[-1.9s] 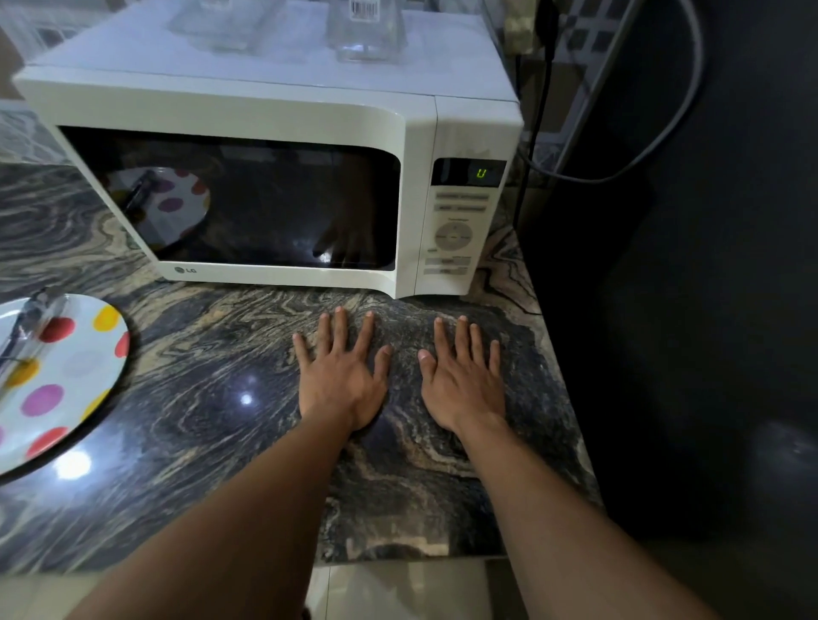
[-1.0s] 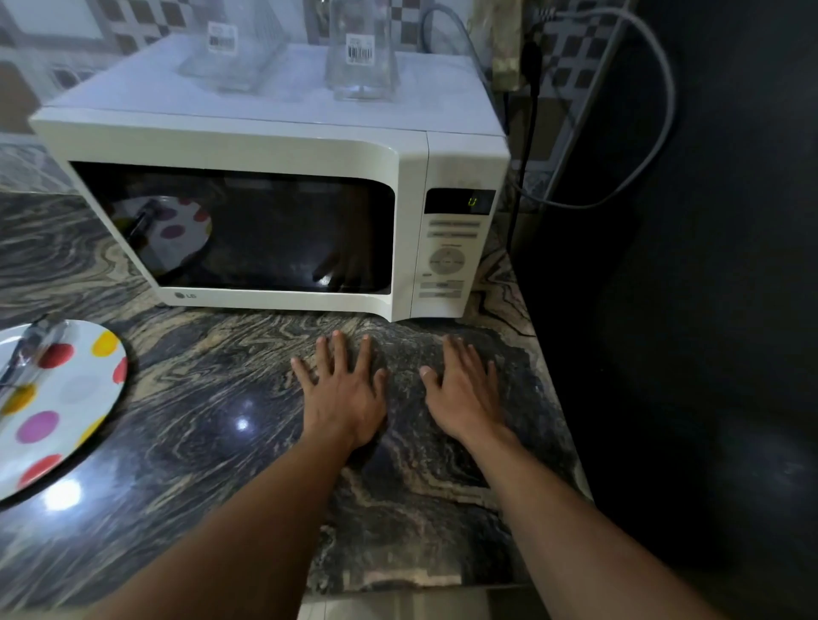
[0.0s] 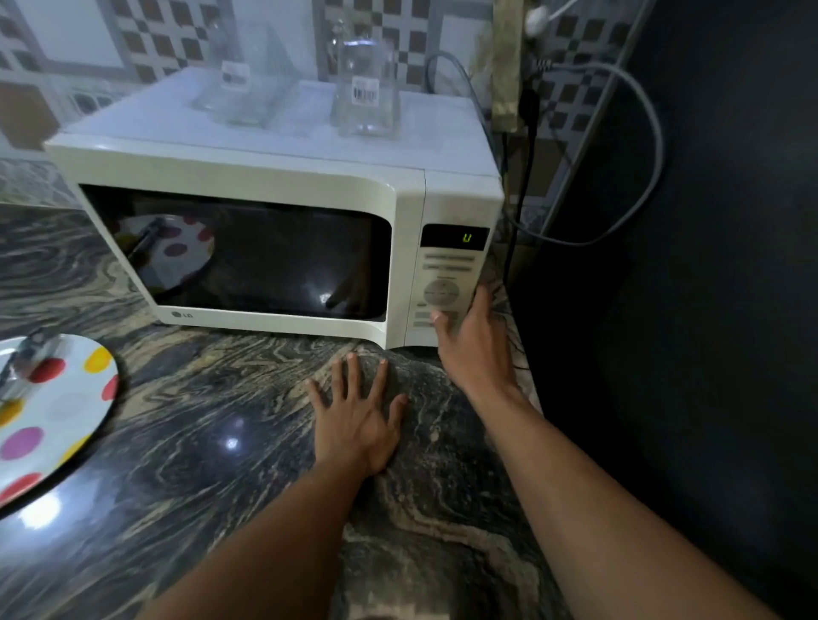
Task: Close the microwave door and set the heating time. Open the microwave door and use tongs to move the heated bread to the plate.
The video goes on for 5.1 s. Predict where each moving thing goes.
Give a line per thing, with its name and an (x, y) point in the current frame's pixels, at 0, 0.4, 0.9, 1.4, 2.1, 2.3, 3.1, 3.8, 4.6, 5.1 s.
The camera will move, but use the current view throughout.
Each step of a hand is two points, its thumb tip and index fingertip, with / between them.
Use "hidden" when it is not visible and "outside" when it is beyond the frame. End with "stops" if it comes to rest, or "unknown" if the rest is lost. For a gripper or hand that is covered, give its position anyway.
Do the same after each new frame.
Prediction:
white microwave door with dark window: (247, 245) (247, 245) (253, 253) (252, 254) (238, 278) (225, 277) (101, 380) (12, 410) outside outside
left hand: (402, 392)/(382, 354) (407, 288)/(397, 288) (393, 264)/(389, 285) (387, 267)/(383, 288) (357, 304)/(347, 321) (354, 212)/(340, 182) outside outside outside outside
right hand: (439, 309)/(476, 283) (457, 194)/(472, 153) (468, 198)/(460, 166) (461, 190)/(459, 160) (478, 215)/(458, 157) (471, 206)/(455, 167) (18, 251)/outside outside outside outside

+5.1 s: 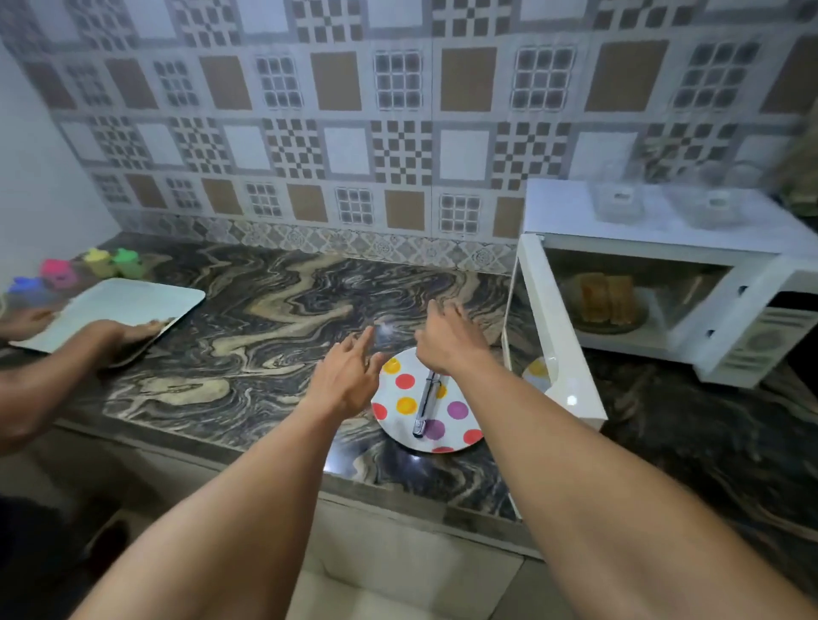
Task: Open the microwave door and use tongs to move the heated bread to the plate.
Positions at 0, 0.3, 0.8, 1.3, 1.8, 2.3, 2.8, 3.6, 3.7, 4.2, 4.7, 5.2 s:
white polka-dot plate: (429, 400) (429, 400) (435, 397) (428, 387) (429, 386) (396, 365) (383, 398) outside outside outside outside (733, 483)
metal tongs: (427, 396) (427, 396) (430, 388) (425, 380) (426, 374) (403, 355) (404, 372) outside outside outside outside outside
left hand: (382, 350)/(367, 324) (393, 372)/(379, 348) (392, 384)/(375, 368) (379, 361)/(381, 363) (393, 366)/(387, 347) (354, 350)/(349, 325) (334, 385)/(318, 353) outside/(364, 549) outside/(405, 595) outside (803, 618)/(725, 535) (674, 456)/(634, 420)
right hand: (421, 331)/(437, 301) (424, 359)/(443, 330) (418, 390)/(450, 361) (414, 387)/(425, 392) (420, 384)/(428, 392) (396, 368)/(407, 374) (406, 394)/(419, 397) outside outside outside outside outside

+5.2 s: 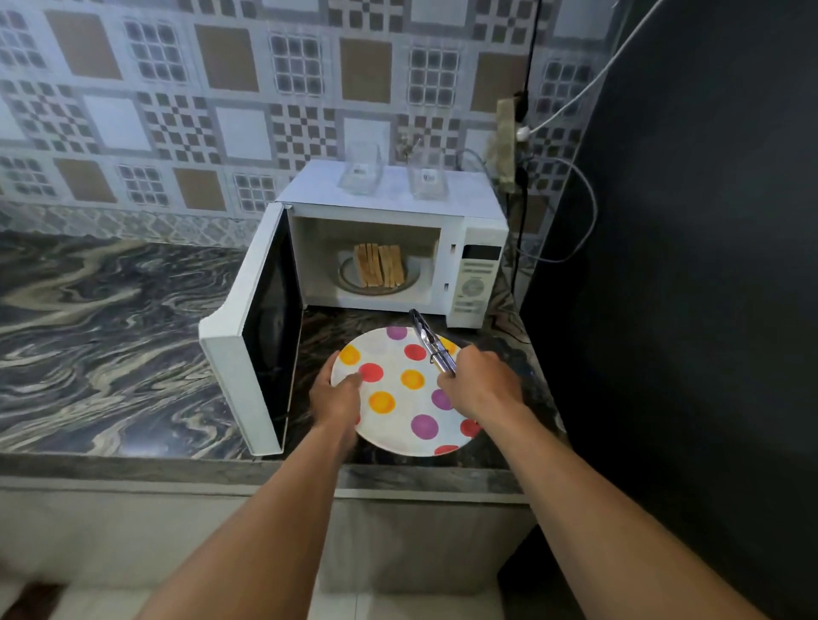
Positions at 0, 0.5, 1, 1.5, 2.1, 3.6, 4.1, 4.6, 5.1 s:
white polka-dot plate: (408, 389) (397, 362) (379, 365) (372, 372) (383, 382) (383, 367) stops
metal tongs: (440, 353) (412, 332) (394, 333) (386, 342) (395, 353) (390, 296) (401, 285) (397, 277) (396, 275)
left hand: (362, 374)/(342, 351) (363, 348)/(352, 328) (350, 345)/(337, 326) (339, 356)/(328, 341) (345, 364)/(333, 356) (362, 300)/(366, 304) (350, 368)/(328, 348) stops
right hand: (446, 370)/(459, 379) (416, 341)/(426, 350) (394, 342)/(405, 348) (388, 351)/(399, 357) (395, 358)/(406, 365) (391, 317)/(398, 330) (397, 292)/(408, 303) (396, 283)/(401, 293) (394, 282)/(398, 290)

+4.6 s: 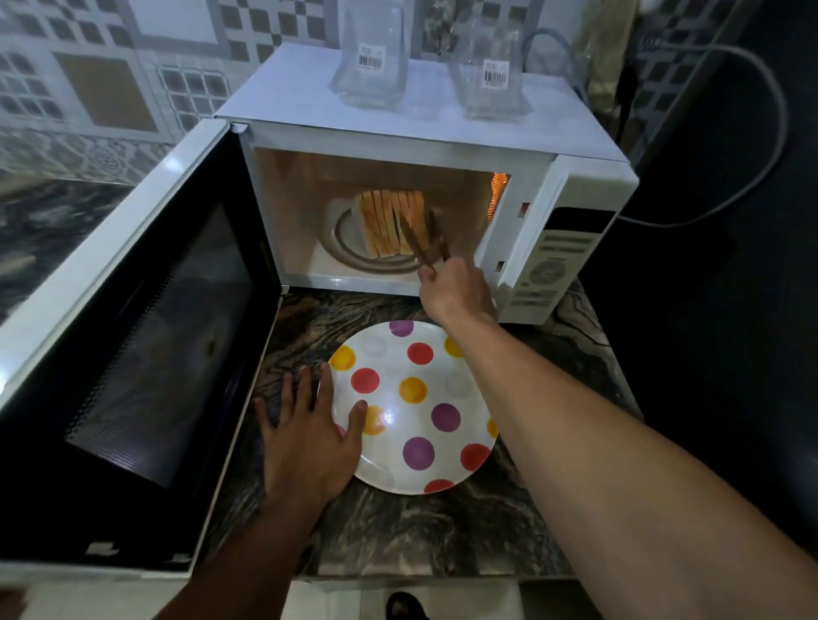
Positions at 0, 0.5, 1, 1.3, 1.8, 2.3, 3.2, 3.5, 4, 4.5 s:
metal tongs: (429, 253) (427, 250) (430, 245) (447, 262) (446, 369) (453, 417) (415, 274) (396, 247) (395, 242) (403, 290)
stack of bread slices: (412, 220) (413, 220) (424, 221) (439, 234) (432, 328) (432, 368) stops
stack of bread slices: (377, 222) (377, 222) (377, 222) (377, 222) (377, 222) (377, 222) (377, 222) (377, 222) (379, 221) (378, 254)
left hand: (359, 402)/(322, 361) (360, 402)/(323, 363) (358, 402)/(322, 366) (356, 403)/(320, 365) (359, 397)/(319, 366) (356, 400)/(321, 367) (360, 395)/(325, 360) (361, 394)/(325, 359) (361, 396)/(326, 360) (343, 391)/(316, 364)
right hand: (428, 264)/(434, 279) (424, 261)/(430, 274) (431, 256)/(433, 273) (449, 273)/(456, 292) (459, 388)/(479, 392) (454, 443)/(482, 440) (409, 278)/(437, 290) (391, 252)/(402, 274) (400, 248)/(407, 274) (413, 299)/(434, 321)

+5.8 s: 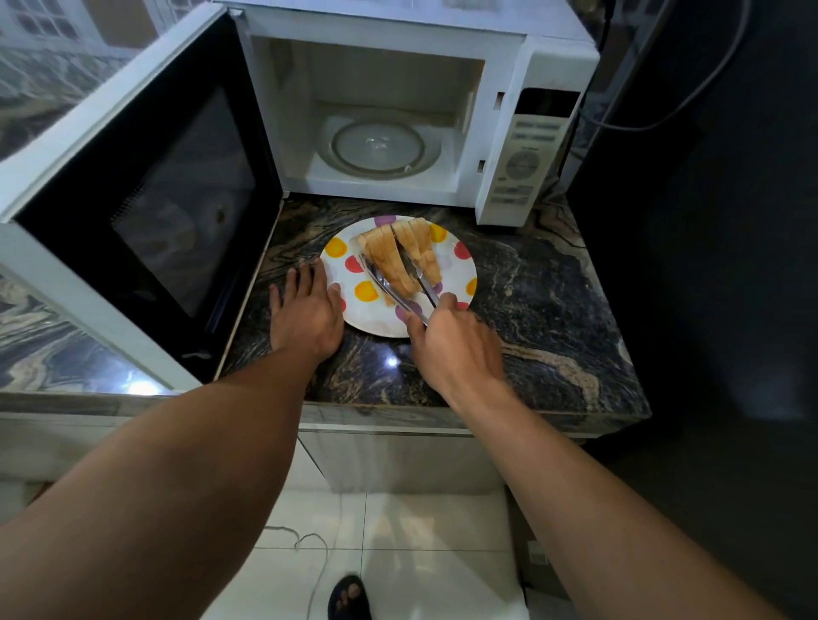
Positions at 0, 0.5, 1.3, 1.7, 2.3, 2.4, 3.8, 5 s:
metal tongs: (409, 291) (435, 228) (434, 76) (442, 41) (435, 46) (428, 57) (364, 291) (343, 268)
stack of bread slices: (385, 261) (386, 262) (386, 262) (386, 262) (386, 262) (386, 262) (386, 262) (376, 242)
left hand: (331, 286)/(314, 261) (328, 261)/(320, 252) (438, 70)/(443, 95) (439, 21)/(444, 48) (434, 52)/(434, 54) (435, 89)/(430, 63) (370, 274)/(330, 259) (329, 273)/(316, 244)
right hand: (412, 307)/(443, 302) (442, 254)/(452, 269) (417, 203)/(420, 185) (435, 156)/(436, 147) (446, 91)/(435, 54) (442, 101)/(427, 56) (447, 264)/(450, 236) (455, 261)/(448, 218)

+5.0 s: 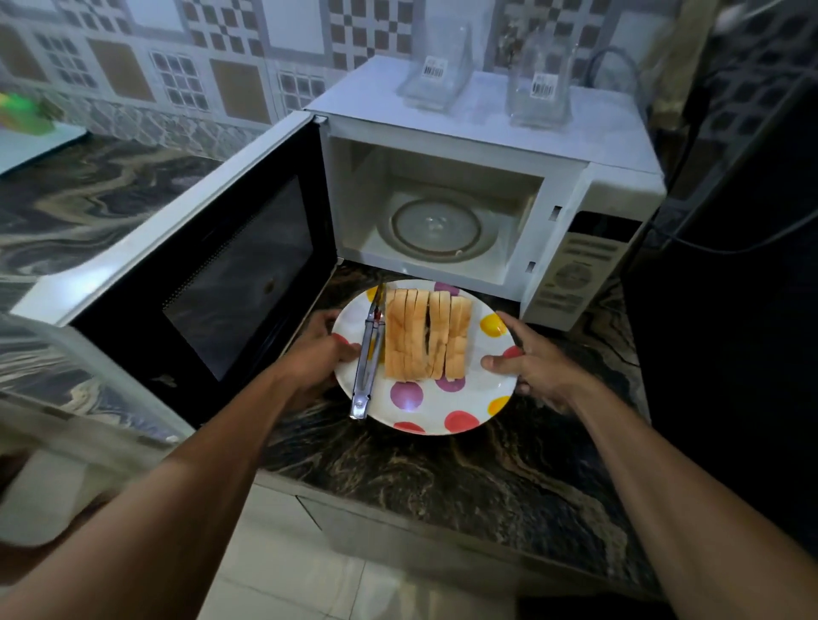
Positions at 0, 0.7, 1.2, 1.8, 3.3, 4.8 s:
white polka-dot plate: (424, 355) (411, 368) (412, 525) hidden outside (115, 291)
metal tongs: (369, 353) (339, 337) (318, 437) outside outside (86, 296)
stack of bread slices: (447, 335) (445, 339) (474, 480) outside outside (125, 280)
stack of bread slices: (405, 334) (392, 324) (392, 436) outside outside (109, 278)
left hand: (355, 357)/(350, 323) (323, 350)/(362, 295) (295, 440)/(345, 361) outside outside (75, 269)/(100, 248)
right hand: (483, 366)/(485, 317) (487, 384)/(521, 319) (531, 529)/(577, 422) outside outside/(21, 324) (185, 297)/(208, 299)

